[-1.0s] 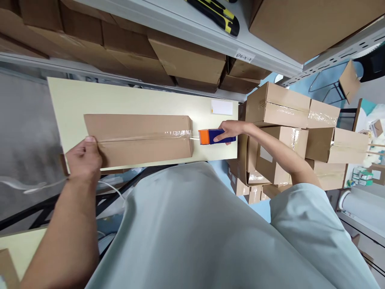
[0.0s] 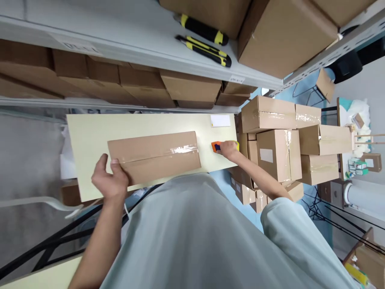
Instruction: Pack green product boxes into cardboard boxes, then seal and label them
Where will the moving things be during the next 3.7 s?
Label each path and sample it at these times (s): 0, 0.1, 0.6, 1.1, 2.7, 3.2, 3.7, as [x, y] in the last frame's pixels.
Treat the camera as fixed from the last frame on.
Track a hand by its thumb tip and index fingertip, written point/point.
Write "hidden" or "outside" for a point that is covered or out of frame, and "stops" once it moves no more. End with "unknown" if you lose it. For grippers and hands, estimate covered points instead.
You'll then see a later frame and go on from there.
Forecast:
brown cardboard box: [156, 157] [156, 156] [104, 170] [104, 170] [146, 158] [153, 157] [143, 158]
orange and blue tape dispenser: [224, 147] [225, 147] [159, 75] outside outside stops
left hand: [115, 160]/[107, 154] [119, 158]/[104, 148] [151, 111]/[154, 83] [97, 68]/[89, 29] [151, 151]/[117, 141] [117, 155]/[119, 144] [110, 167]/[107, 154]
right hand: [218, 152]/[221, 149] [217, 152]/[224, 150] [159, 89]/[159, 80] outside [168, 148]/[192, 131] [189, 142]/[192, 134] [182, 152]/[189, 140]

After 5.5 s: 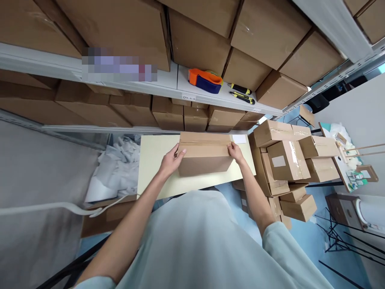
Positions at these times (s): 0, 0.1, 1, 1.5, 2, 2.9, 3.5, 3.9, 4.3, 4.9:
white adhesive label: [239, 139] [239, 139] [239, 139] [239, 139] [239, 139] [244, 141] [249, 141] [256, 145] [230, 142] [201, 162]
left hand: [184, 150]/[180, 142] [186, 149]/[181, 140] [177, 161]/[180, 166] [241, 136]/[238, 136] [241, 141]/[238, 141] [238, 143]/[241, 138] [240, 143]/[241, 137] [247, 138]/[246, 137] [235, 147]/[231, 149] [192, 162]/[192, 167]

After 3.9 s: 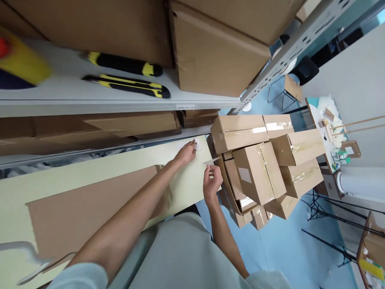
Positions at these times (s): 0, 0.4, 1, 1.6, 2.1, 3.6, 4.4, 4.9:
white adhesive label: [211, 161] [133, 188] outside outside outside [122, 232] outside hidden
left hand: [199, 149]/[201, 144] [107, 229]/[135, 205] outside outside outside [104, 250]/[110, 252] outside unknown
right hand: [208, 166]/[205, 167] [128, 216]/[122, 215] outside outside outside [123, 232]/[133, 229] outside unknown

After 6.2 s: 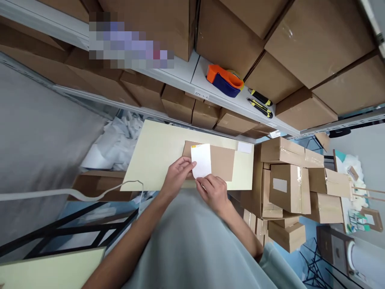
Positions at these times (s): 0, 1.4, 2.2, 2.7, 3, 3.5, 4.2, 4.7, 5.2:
brown cardboard box: [212, 161] [212, 161] [212, 161] [212, 161] [212, 161] [212, 161] [212, 161] [212, 161] [202, 162]
white adhesive label: [201, 161] [196, 181] [210, 162] [208, 161] [208, 161] [208, 161] [207, 161] stops
right hand: [196, 182]/[192, 183] [206, 188]/[205, 192] [217, 161]/[216, 164] [215, 161]/[214, 163] [215, 161]/[214, 162] [215, 162]/[215, 161] [209, 163]/[211, 151] [209, 170]/[210, 158] [225, 164]/[231, 156]

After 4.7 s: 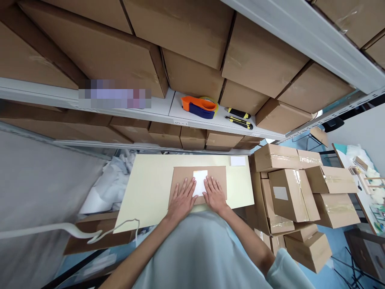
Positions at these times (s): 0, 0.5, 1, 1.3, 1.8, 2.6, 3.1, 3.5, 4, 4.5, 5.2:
brown cardboard box: [199, 185] [196, 185] [160, 178] [149, 181] stops
orange and blue tape dispenser: [200, 107] [200, 107] [200, 107] [200, 107] [196, 103] [168, 178] [171, 188] [173, 193] [158, 211] [164, 231] [221, 205]
white adhesive label: [200, 182] [198, 183] [160, 174] [152, 175] stops
right hand: [203, 193]/[202, 180] [219, 182]/[225, 172] [186, 187]/[192, 171] [189, 141]/[190, 131] [195, 113]/[198, 104] [162, 189]/[165, 184] [152, 215]/[159, 204] [166, 215]/[168, 208] [168, 220]/[166, 221] [165, 253]/[172, 234] [224, 214]/[227, 208]

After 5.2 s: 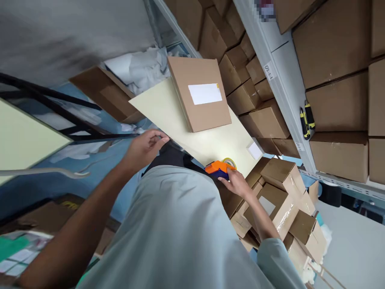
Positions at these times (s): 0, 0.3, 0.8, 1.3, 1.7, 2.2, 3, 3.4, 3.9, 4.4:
brown cardboard box: [200, 94] [200, 94] [200, 94] [200, 94] [199, 91] [207, 97] [220, 106] [223, 114] [211, 122] [208, 123]
orange and blue tape dispenser: [220, 169] [224, 155] [222, 148] [221, 148] [221, 149] [201, 150] [224, 162] [234, 148] [207, 155] [208, 160]
white adhesive label: [205, 94] [205, 94] [205, 94] [205, 94] [204, 92] [211, 98] [222, 107] [226, 116] [215, 121] [211, 124]
left hand: [166, 138]/[164, 140] [168, 135]/[167, 135] [176, 124]/[177, 126] [183, 120]/[179, 113] [202, 124]/[188, 117] unknown
right hand: [219, 178]/[224, 176] [220, 163]/[225, 161] [219, 155]/[224, 151] [217, 154]/[222, 151] [217, 154]/[221, 152] [197, 157]/[201, 155] [219, 167]/[222, 166] [231, 153]/[234, 152] [201, 163]/[205, 160] [209, 168]/[208, 165]

